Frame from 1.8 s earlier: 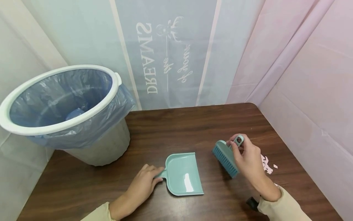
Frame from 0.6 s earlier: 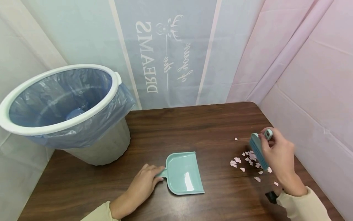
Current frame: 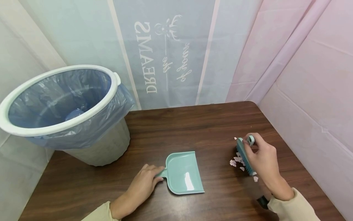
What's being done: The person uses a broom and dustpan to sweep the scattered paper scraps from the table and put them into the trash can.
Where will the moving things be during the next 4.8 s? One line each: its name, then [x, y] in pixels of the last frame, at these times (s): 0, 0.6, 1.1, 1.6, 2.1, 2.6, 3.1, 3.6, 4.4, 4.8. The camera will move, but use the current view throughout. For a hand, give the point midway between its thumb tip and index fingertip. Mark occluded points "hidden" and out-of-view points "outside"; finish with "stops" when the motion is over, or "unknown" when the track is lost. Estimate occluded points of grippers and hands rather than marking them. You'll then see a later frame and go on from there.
teal hand brush: [245, 156] [248, 151] [254, 159] [236, 155] [242, 139] [237, 135] [231, 149] [239, 148] [229, 143] [226, 145]
pile of pink paper scraps: [238, 161] [226, 162] stops
right hand: [250, 142] [256, 138] [260, 147] [245, 143] [251, 131] [243, 130] [237, 138] [245, 137] [238, 137] [236, 143]

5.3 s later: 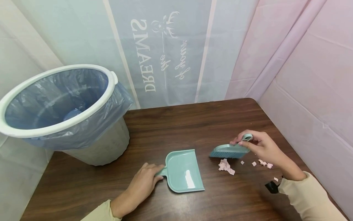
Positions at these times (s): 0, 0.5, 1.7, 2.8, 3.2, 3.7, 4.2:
teal hand brush: [230, 150] [242, 146] [230, 150] [228, 160] [223, 148] [221, 149] [231, 147]
right hand: [243, 143] [247, 137] [238, 141] [237, 151] [238, 143] [234, 148] [239, 140]

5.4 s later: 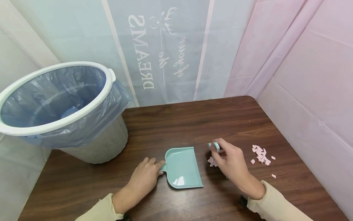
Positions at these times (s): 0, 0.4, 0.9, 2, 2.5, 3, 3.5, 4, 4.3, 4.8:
teal dustpan: [181, 168] [182, 167] [181, 168] [180, 167] [181, 167] [180, 167] [181, 166] [176, 159] [175, 154] [168, 142]
teal hand brush: [214, 148] [207, 161] [200, 164] [207, 155] [218, 154] [232, 152] stops
pile of pink paper scraps: [212, 161] [202, 163] [193, 164] [181, 169] [181, 170] [182, 169] [182, 169] [177, 162] [177, 157] [170, 144]
left hand: [165, 169] [165, 170] [165, 170] [164, 169] [164, 170] [164, 170] [164, 170] [159, 164] [157, 159] [149, 147]
right hand: [215, 149] [206, 148] [200, 151] [216, 140] [229, 139] [242, 136] stops

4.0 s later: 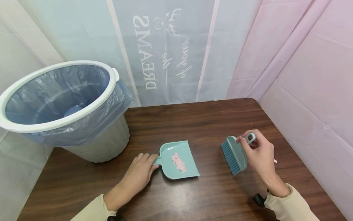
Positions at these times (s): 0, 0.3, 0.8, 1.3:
teal dustpan: [177, 160] [177, 155] [170, 142] [171, 136]
pile of pink paper scraps: [179, 163] [178, 158] [172, 145] [173, 139]
left hand: [160, 164] [159, 159] [150, 147] [146, 141]

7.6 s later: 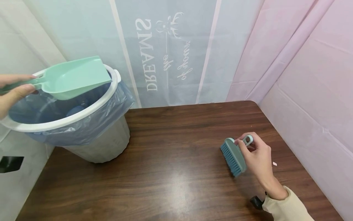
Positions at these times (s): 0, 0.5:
teal dustpan: [74, 77] [96, 78]
left hand: [31, 77] [53, 80]

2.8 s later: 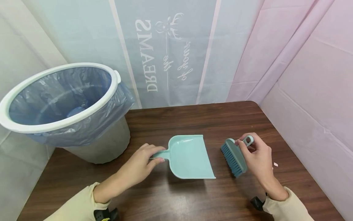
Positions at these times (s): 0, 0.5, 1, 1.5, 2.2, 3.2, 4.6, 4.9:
teal dustpan: [189, 157] [187, 164] [184, 167] stops
teal hand brush: [234, 156] [234, 156] [234, 156] [233, 156] [251, 148] [283, 151] [247, 156] [242, 157]
pile of pink paper scraps: hidden hidden hidden hidden [264, 163] [264, 163] [240, 158] [235, 158]
left hand: [167, 158] [168, 165] [168, 167] stops
right hand: [244, 142] [244, 142] [243, 141] [243, 141] [267, 134] [287, 143] [251, 141] [247, 141]

